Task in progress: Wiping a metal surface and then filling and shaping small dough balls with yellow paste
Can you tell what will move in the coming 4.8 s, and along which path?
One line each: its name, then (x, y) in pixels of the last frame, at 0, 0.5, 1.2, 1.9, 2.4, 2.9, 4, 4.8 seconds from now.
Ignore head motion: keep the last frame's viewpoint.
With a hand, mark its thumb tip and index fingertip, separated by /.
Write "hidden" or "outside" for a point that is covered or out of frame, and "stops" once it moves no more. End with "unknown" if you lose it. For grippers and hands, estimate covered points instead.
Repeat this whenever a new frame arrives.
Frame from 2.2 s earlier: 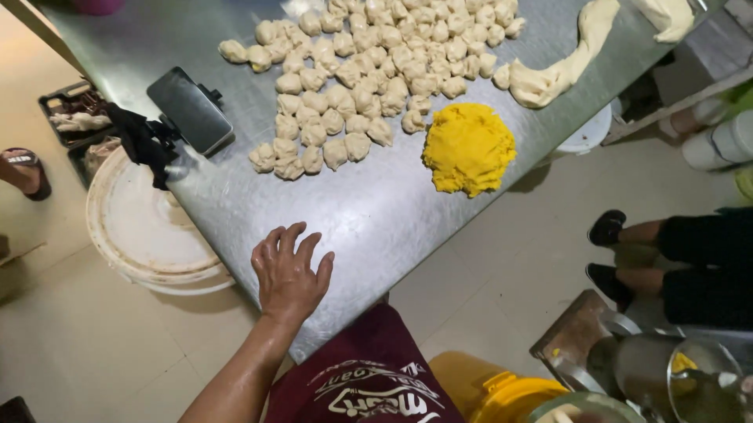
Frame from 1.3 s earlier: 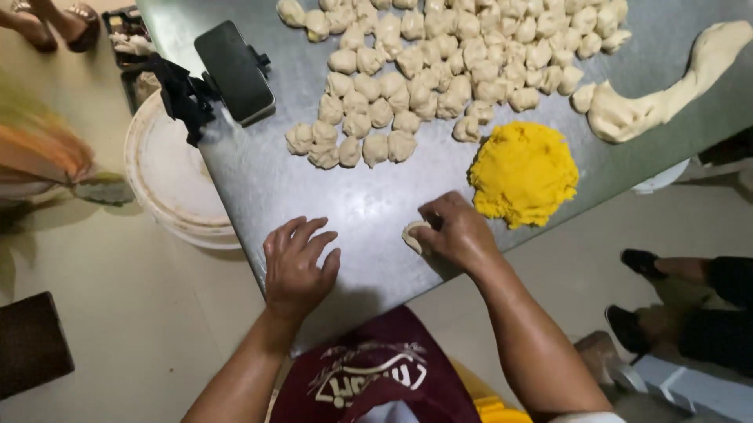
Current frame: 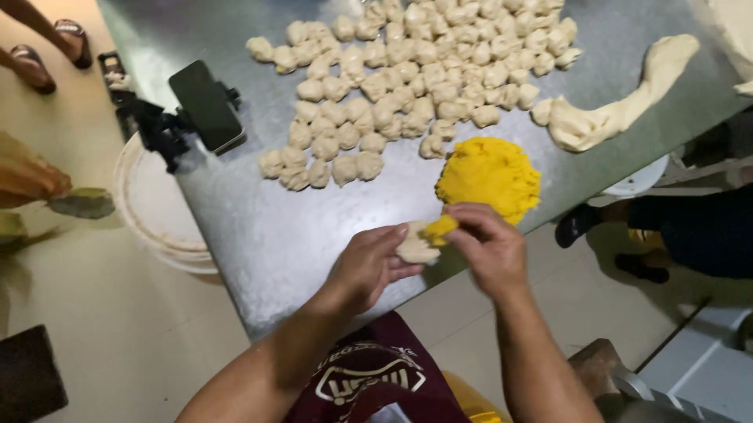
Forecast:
small dough ball: (416, 243) (387, 225) (400, 227) (382, 225) (384, 223) (389, 209) (386, 237) hidden
pinch of yellow paste: (440, 228) (386, 219) hidden hidden hidden hidden hidden hidden
left hand: (406, 231)/(409, 228) (399, 232)/(386, 206) (391, 225)/(391, 211) (408, 288)/(399, 243) (375, 288)/(375, 249) (380, 289)/(378, 251) (375, 278)/(378, 249) (319, 269)/(317, 254)
right hand: (450, 230)/(452, 214) (411, 232)/(406, 222) (402, 231)/(408, 188) (347, 175)/(344, 142) (382, 272)/(385, 253) (390, 273)/(392, 253) (396, 257)/(389, 250) (337, 280)/(359, 233)

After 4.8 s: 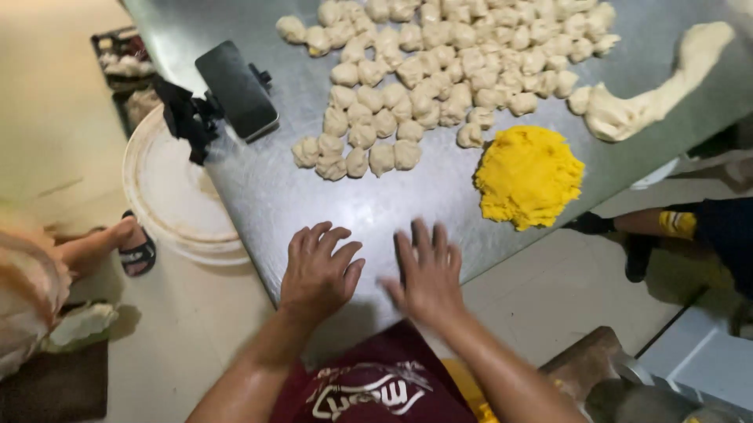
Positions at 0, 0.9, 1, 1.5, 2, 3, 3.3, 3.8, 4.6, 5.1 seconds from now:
small dough ball: hidden (494, 327) (544, 412) hidden hidden hidden hidden hidden hidden hidden
small dough ball: (469, 136) (469, 136) (469, 136) (469, 136) (460, 150) (403, 256) (408, 261) (425, 278) (432, 227) (430, 217)
pinch of yellow paste: hidden hidden hidden hidden hidden hidden hidden (434, 269) (436, 222) hidden
left hand: (360, 259)/(356, 244) (352, 254)/(356, 242) (353, 252)/(356, 240) (367, 259)/(367, 242) (350, 251)/(351, 244) (407, 258)/(403, 238) (417, 263)/(410, 247) (430, 257)/(432, 246) (438, 234)/(429, 212) (452, 276)/(452, 237)
right hand: (379, 271)/(400, 223) (488, 346)/(492, 332) outside/(536, 414) (550, 296)/(548, 287) (458, 162)/(458, 153) (540, 239)/(568, 223) (542, 225)/(558, 216) (444, 278)/(445, 259) (449, 228)/(446, 219) (444, 208)/(434, 180)

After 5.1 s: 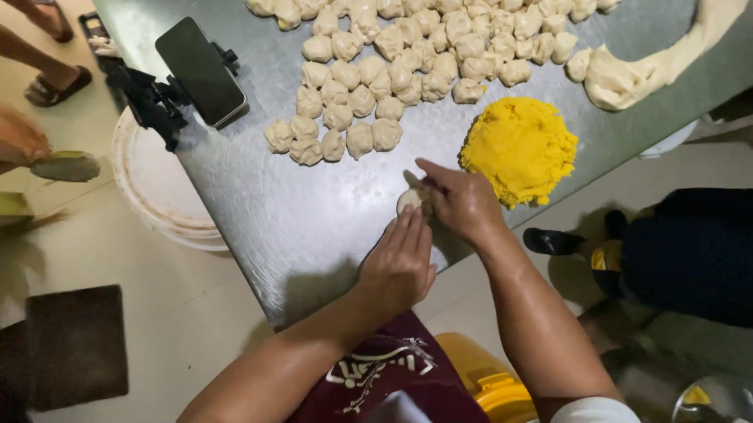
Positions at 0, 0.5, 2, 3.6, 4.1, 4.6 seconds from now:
small dough ball: (409, 203) (413, 213) (413, 205) (394, 224) (439, 281) outside
left hand: (432, 264)/(430, 225) (416, 298)/(423, 247) (407, 233)/(405, 216) unknown
right hand: (423, 193)/(412, 165) (398, 150)/(386, 133) (427, 223)/(423, 212) (381, 240)/(387, 187) (441, 305)/(443, 276) outside

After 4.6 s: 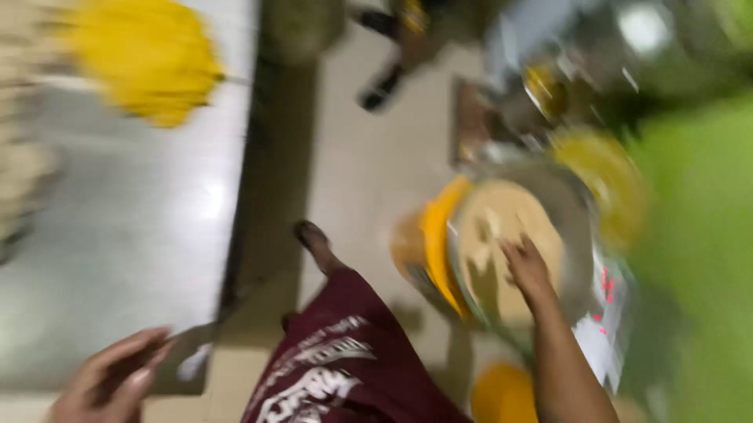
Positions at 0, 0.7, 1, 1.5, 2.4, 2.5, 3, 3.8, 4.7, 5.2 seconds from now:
small dough ball: (494, 227) (494, 227) (494, 227) (494, 227) (536, 249) (537, 254) (560, 247) (528, 254) hidden hidden
small dough ball: (94, 127) (65, 120) hidden hidden hidden hidden hidden hidden (206, 207) (166, 209)
left hand: (152, 364)/(155, 331) (66, 405)/(55, 394) unknown
right hand: (505, 247)/(519, 239) (46, 138)/(26, 138) (115, 214)/(105, 207) (414, 226)/(411, 212) (546, 250)/(546, 245) (548, 250)/(548, 244) (584, 238)/(586, 233) (550, 267)/(548, 267) (457, 171)/(453, 157) (51, 209)/(21, 184)

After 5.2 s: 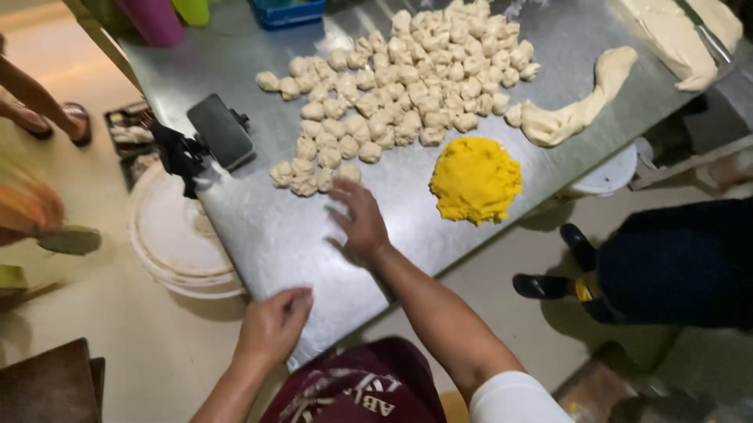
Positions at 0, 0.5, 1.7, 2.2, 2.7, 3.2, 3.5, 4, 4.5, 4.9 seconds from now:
small dough ball: (397, 256) (377, 237) (427, 193) (408, 201) (399, 198) (405, 202) (408, 190) (418, 198) (408, 206) (408, 204)
left hand: (312, 294)/(312, 282) (366, 254)/(366, 234) (433, 222)/(408, 178) (412, 215)/(410, 194) (429, 253)/(419, 223) (409, 260)/(404, 230) (404, 258)/(404, 232) (413, 220)/(402, 213) (399, 217)/(398, 193) (413, 250)/(409, 220)
right hand: (340, 199)/(342, 177) (500, 173)/(508, 155) (438, 210)/(432, 190) (417, 208)/(412, 168) (370, 169)/(361, 148) (417, 262)/(418, 235) (412, 251)/(408, 234) (425, 212)/(420, 204) (425, 211)/(416, 203) (414, 233)/(410, 222)

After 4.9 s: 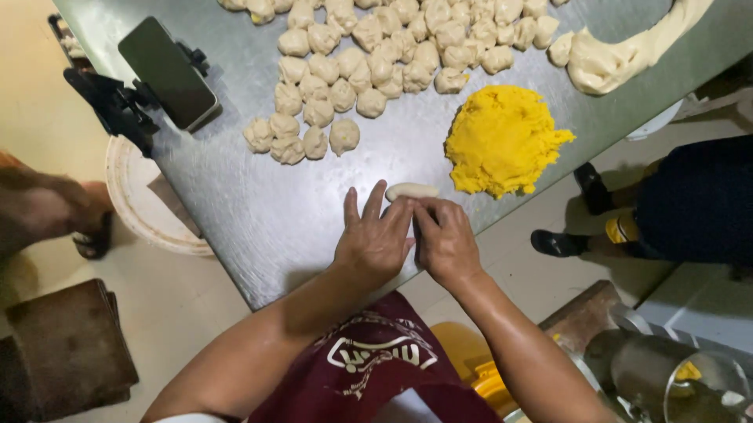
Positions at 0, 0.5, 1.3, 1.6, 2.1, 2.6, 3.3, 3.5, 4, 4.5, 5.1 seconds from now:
small dough ball: (411, 192) (419, 198) (391, 255) (406, 242) (431, 223) hidden hidden hidden hidden hidden hidden
small dough ball: (344, 135) (344, 135) (344, 135) (344, 135) (344, 135) (357, 146) (376, 162) (380, 177) (390, 214) (410, 201) (418, 196)
pinch of yellow paste: hidden hidden hidden hidden hidden hidden hidden hidden hidden (575, 105) (412, 201)
left hand: (413, 243)/(411, 206) (426, 246)/(418, 212) (339, 265)/(333, 245) (341, 256)/(341, 241) (336, 255)/(340, 242) (332, 252)/(331, 236) (289, 317)/(289, 302) (316, 293)/(318, 277) (389, 218)/(378, 208) (408, 197)/(401, 192) (416, 191)/(408, 180)
right hand: (415, 224)/(412, 209) (425, 222)/(420, 210) (370, 281)/(393, 234) (365, 197)/(374, 146) (431, 243)/(431, 223) outside/(513, 411) (370, 163)/(376, 150) (363, 202)/(373, 149) (503, 113)/(505, 93) (579, 106)/(583, 77) (490, 83)/(483, 80)

